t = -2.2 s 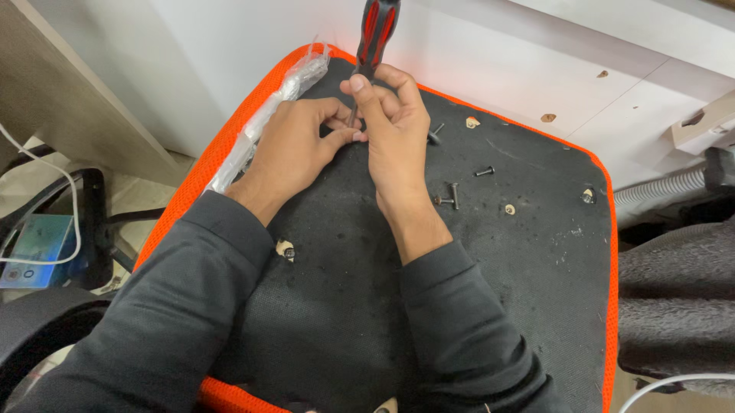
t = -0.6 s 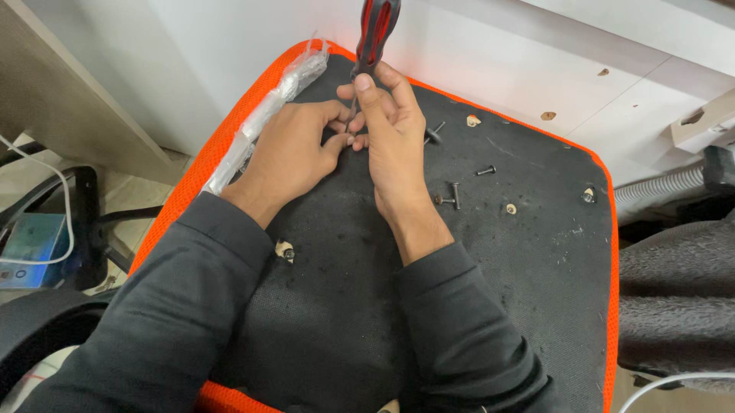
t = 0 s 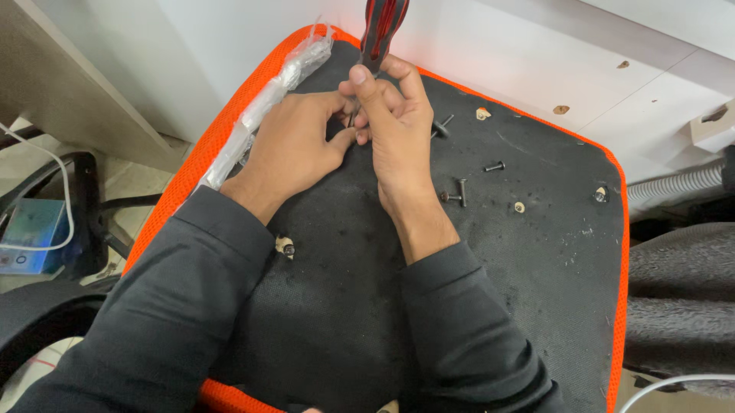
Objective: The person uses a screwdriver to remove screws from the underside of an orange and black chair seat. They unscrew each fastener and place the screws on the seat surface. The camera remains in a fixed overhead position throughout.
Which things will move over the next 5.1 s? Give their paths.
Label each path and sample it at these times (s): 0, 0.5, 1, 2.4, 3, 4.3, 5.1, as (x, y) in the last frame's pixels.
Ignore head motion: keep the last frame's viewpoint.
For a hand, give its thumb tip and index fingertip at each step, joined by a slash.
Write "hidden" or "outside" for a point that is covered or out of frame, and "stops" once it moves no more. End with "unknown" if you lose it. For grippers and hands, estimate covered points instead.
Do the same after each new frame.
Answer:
red and black screwdriver: (373, 50) (388, 55) (362, 46) (365, 52) (367, 49) (364, 48) (370, 45)
right hand: (358, 75)/(367, 62) (364, 71)/(374, 62) (354, 75)/(374, 50) (346, 79)/(363, 49) (354, 76)/(366, 47) (348, 75)/(362, 52) (371, 67)/(379, 55)

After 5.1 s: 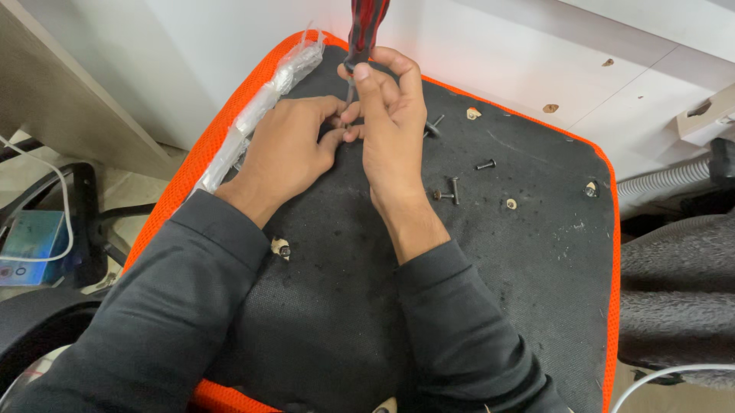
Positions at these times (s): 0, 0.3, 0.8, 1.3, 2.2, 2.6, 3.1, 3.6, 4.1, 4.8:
red and black screwdriver: (359, 48) (373, 56) (346, 49) (350, 49) (349, 57) (363, 47) (358, 53) (345, 55) (364, 55) (362, 56)
right hand: (361, 70)/(369, 57) (348, 70)/(359, 59) (342, 73)/(359, 55) (345, 71)/(350, 57) (338, 75)/(347, 54) (356, 67)/(368, 55) (342, 73)/(364, 47) (336, 79)/(345, 55) (348, 73)/(362, 55) (343, 76)/(356, 53)

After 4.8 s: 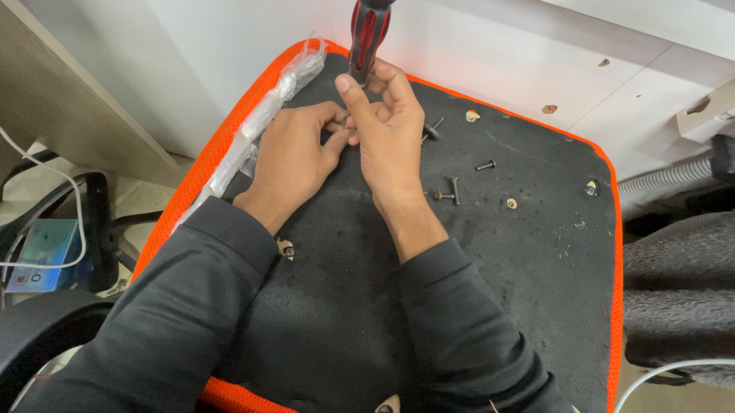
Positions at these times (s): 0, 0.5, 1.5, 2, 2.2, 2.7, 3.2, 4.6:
red and black screwdriver: (361, 62) (362, 64) (510, 76) (572, 75) (611, 82) (654, 98) (647, 106) (659, 118)
left hand: (349, 131)/(348, 124) (337, 139)/(342, 129) (454, 158)/(442, 144) (449, 153)/(441, 149) (443, 147)/(435, 146) (447, 136)/(453, 133) (499, 181)/(506, 175) (541, 194)/(550, 181)
right hand: (342, 82)/(355, 59) (342, 80)/(363, 68) (492, 85)/(510, 76) (554, 79)/(567, 78) (592, 83)/(600, 83) (632, 103)/(637, 107) (622, 110)/(627, 115) (634, 121)/(638, 128)

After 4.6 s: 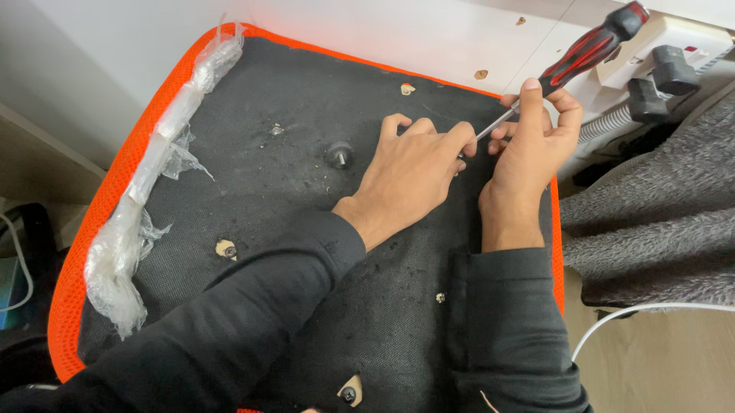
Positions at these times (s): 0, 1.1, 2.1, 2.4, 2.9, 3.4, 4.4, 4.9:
red and black screwdriver: (556, 78) (562, 73) (531, 81) (523, 80) (521, 81) (512, 69) (517, 77) (523, 76)
left hand: (459, 166)/(466, 152) (463, 178)/(460, 168) (463, 176)/(457, 164) (462, 176)/(455, 166) (463, 174)/(456, 161) stops
right hand: (534, 83)/(540, 90) (537, 80)/(553, 83) (508, 84)/(531, 89) (503, 83)/(526, 83) (499, 86)/(526, 85) (490, 86)/(509, 79) (488, 90)/(499, 80) (500, 88)/(516, 78)

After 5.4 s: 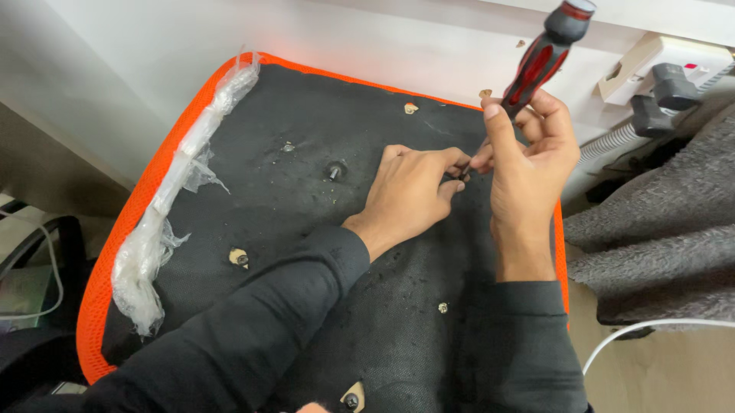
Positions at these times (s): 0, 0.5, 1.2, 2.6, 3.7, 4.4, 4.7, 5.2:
right hand: (490, 108)/(515, 92) (493, 108)/(515, 88) (485, 106)/(513, 88) (498, 108)/(530, 78) (496, 108)/(526, 76) (493, 109)/(529, 79) (494, 109)/(521, 84) (490, 107)/(519, 83)

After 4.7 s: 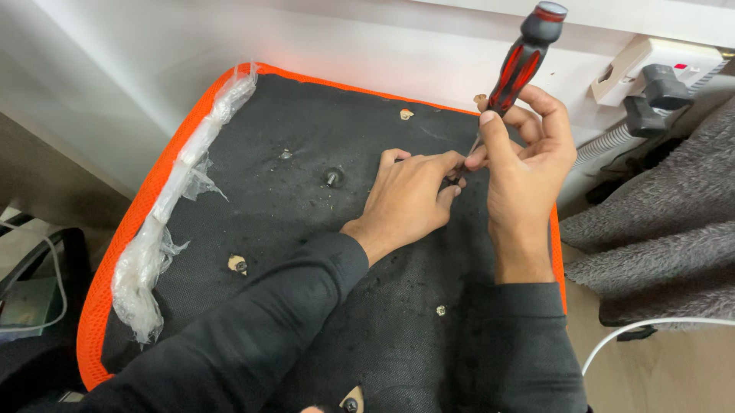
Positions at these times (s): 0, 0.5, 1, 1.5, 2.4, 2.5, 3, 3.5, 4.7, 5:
right hand: (487, 116)/(513, 90) (483, 114)/(511, 90) (481, 116)/(515, 85) (480, 117)/(508, 87) (474, 117)/(503, 88) (477, 116)/(502, 91) (478, 116)/(513, 88) (481, 117)/(513, 84) (473, 118)/(501, 86) (467, 116)/(500, 86)

